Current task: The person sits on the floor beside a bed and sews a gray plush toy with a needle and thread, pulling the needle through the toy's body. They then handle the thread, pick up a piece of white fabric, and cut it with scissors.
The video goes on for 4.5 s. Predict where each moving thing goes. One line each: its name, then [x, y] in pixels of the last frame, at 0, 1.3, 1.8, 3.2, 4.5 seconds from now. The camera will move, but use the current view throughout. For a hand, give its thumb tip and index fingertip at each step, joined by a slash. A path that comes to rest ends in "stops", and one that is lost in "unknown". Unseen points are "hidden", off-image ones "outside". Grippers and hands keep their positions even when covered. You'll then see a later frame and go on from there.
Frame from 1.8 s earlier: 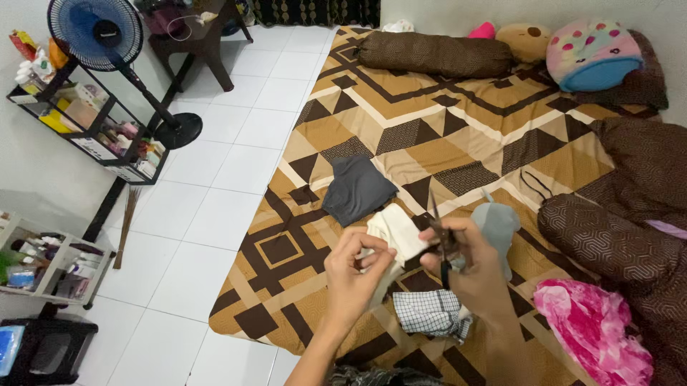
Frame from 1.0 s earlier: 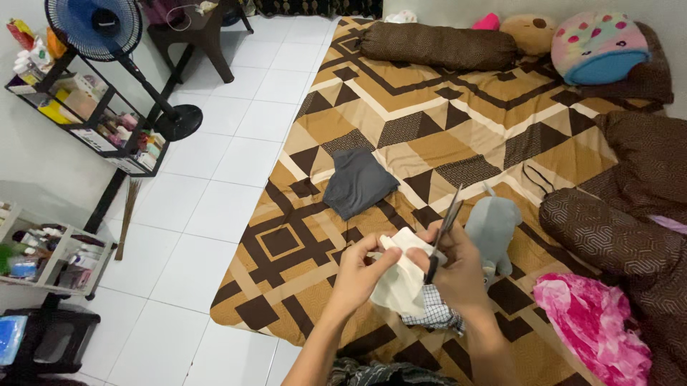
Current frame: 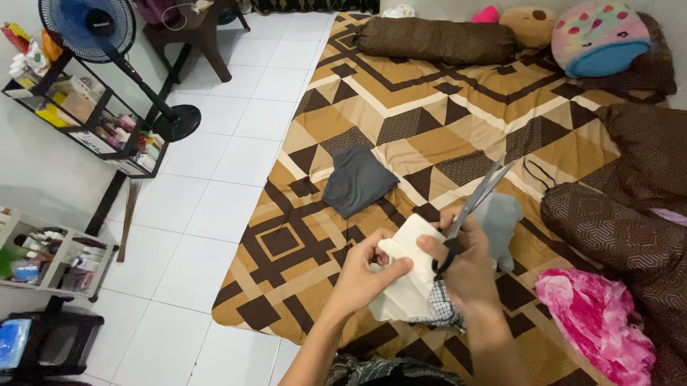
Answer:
white fabric with black stitching: [411, 267] [364, 249] [377, 244] [377, 229] [377, 242]
black-handled scissors: [459, 220] [399, 265] [400, 261] [401, 265] [418, 266]
left hand: [415, 263]/[407, 249] [336, 218]/[348, 232] [340, 217]/[354, 224] [343, 218]/[357, 220] [345, 222]/[356, 212]
right hand: [422, 240]/[439, 226] [393, 295]/[402, 259] [394, 294]/[403, 260] [395, 296]/[402, 256] [415, 296]/[418, 252]

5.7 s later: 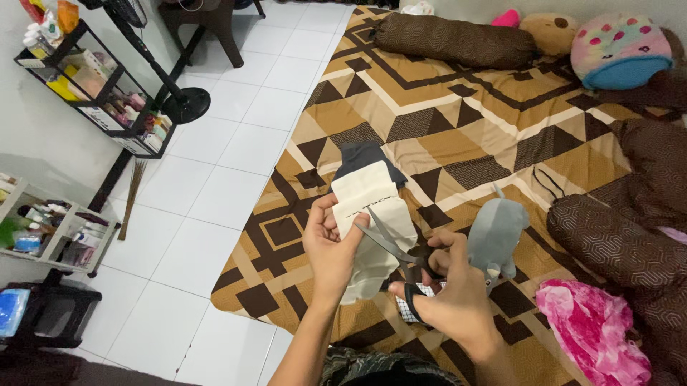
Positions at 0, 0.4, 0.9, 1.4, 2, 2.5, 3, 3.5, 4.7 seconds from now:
white fabric with black stitching: [375, 223] [368, 225] [370, 237] [381, 231] [372, 232] [377, 237] [375, 239] [401, 247] [367, 233]
black-handled scissors: [403, 256] [398, 258] [391, 261] [405, 261] [406, 260] [407, 260] [407, 258] [430, 251] [414, 260]
left hand: [363, 215]/[346, 197] [352, 213]/[350, 200] [341, 208]/[346, 202] [370, 214]/[371, 212] [352, 207]/[351, 207] [356, 211]/[347, 211] [363, 215]/[355, 204] [395, 231]/[396, 223] [358, 209]/[357, 208]
right hand: [395, 286]/[432, 241] [391, 288]/[425, 246] [384, 294]/[416, 250] [389, 292]/[412, 248] [396, 293]/[422, 249] [397, 288]/[430, 245] [398, 289]/[432, 243] [416, 277]/[441, 236] [408, 288]/[444, 240]

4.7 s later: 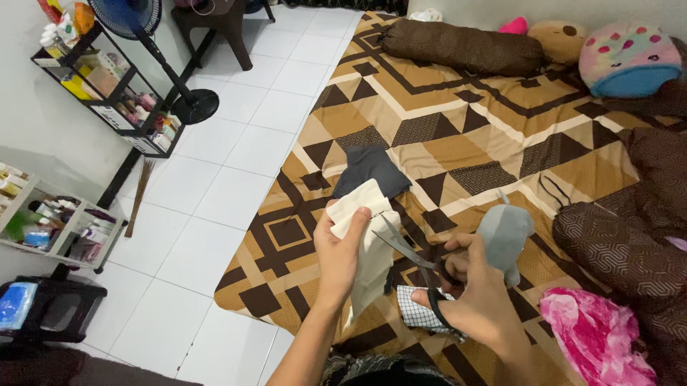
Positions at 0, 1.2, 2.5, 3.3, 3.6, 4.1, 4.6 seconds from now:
white fabric with black stitching: [372, 234] [394, 248] [383, 233] [378, 236] [382, 233] [396, 242] [400, 251]
black-handled scissors: [419, 262] [435, 252] [412, 265] [413, 269] [414, 264] [422, 267] [425, 257]
left hand: [364, 209]/[362, 208] [382, 226]/[375, 217] [359, 212]/[359, 198] [358, 213]/[353, 195] [366, 216]/[362, 198] [390, 227]/[387, 208] [384, 228]/[385, 211]
right hand: [412, 289]/[448, 242] [417, 268]/[448, 232] [401, 296]/[432, 250] [407, 297]/[437, 252] [406, 296]/[436, 251] [411, 288]/[424, 250] [414, 283]/[429, 245]

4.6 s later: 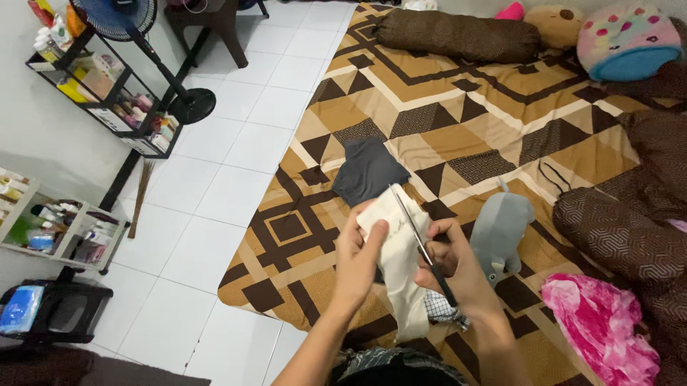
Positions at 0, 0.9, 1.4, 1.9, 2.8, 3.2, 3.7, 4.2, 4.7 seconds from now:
white fabric with black stitching: [399, 244] [376, 215] [391, 225] [390, 226] [388, 227] [377, 222] [388, 219] [386, 223] [394, 216]
black-handled scissors: [425, 250] [415, 270] [415, 266] [414, 271] [425, 270] [410, 269] [412, 270] [413, 268] [406, 262]
left hand: [383, 222]/[384, 205] [355, 212]/[360, 207] [363, 211]/[369, 210] [360, 212]/[371, 208] [360, 210]/[364, 213] [350, 205]/[352, 208] [351, 204]/[356, 206] [352, 204]/[357, 207] [365, 209]/[369, 213]
right hand: [414, 277]/[429, 238] [415, 300]/[423, 252] [422, 295]/[418, 250] [412, 299]/[416, 251] [408, 282]/[423, 245] [404, 297]/[418, 253] [409, 296]/[417, 253] [409, 296]/[417, 252] [405, 291]/[411, 247]

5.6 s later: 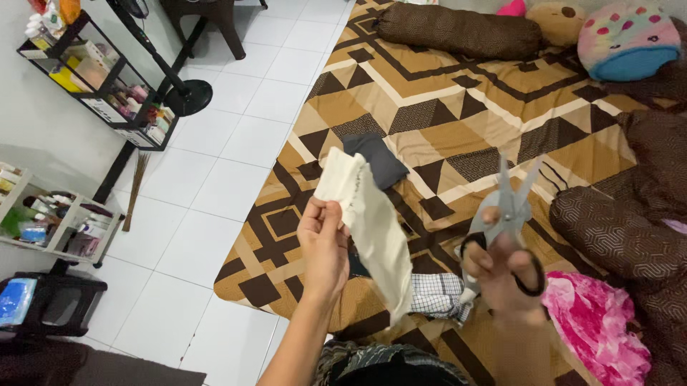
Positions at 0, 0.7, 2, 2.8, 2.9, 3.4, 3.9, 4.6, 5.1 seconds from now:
white fabric with black stitching: [370, 220] [369, 199] [371, 216] [374, 227] [373, 229] [368, 223] [379, 235] [377, 233] [386, 229]
black-handled scissors: [509, 222] [416, 259] [424, 260] [421, 257] [417, 260] [414, 262] [414, 267] [407, 263] [417, 261]
left hand: [333, 200]/[334, 207] [357, 202]/[355, 212] [344, 206]/[355, 194] [366, 209]/[358, 197] [362, 208]/[359, 196] [356, 209]/[352, 198] [361, 210]/[356, 205] [362, 210]/[360, 200] [381, 210]/[375, 214]
right hand: [515, 254]/[484, 223] [421, 290]/[418, 248] [422, 282]/[428, 248] [423, 285]/[424, 244] [418, 289]/[423, 248] [417, 287]/[421, 251] [416, 293]/[417, 250] [396, 298]/[428, 243] [419, 294]/[421, 244]

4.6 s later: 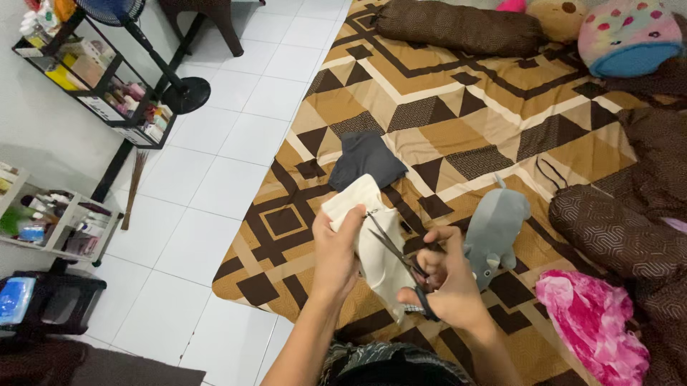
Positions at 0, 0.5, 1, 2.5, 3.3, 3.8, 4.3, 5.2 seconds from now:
white fabric with black stitching: [374, 231] [382, 226] [392, 247] [369, 243] [409, 222] [425, 223] [414, 244] [419, 245]
black-handled scissors: [405, 261] [415, 258] [459, 229] [415, 247] [461, 217] hidden hidden hidden
left hand: [359, 208]/[356, 198] [377, 208]/[371, 212] [375, 209]/[372, 210] [356, 240]/[357, 240] [403, 219]/[403, 205] [407, 218]/[417, 199] [392, 226]/[393, 201] [399, 229]/[414, 223]
right hand: [393, 296]/[425, 241] [416, 292]/[419, 241] [435, 250]/[460, 220] [417, 257]/[421, 249] [425, 227]/[424, 234] [460, 221]/[443, 207] [417, 221]/[420, 224] [443, 217]/[433, 216]

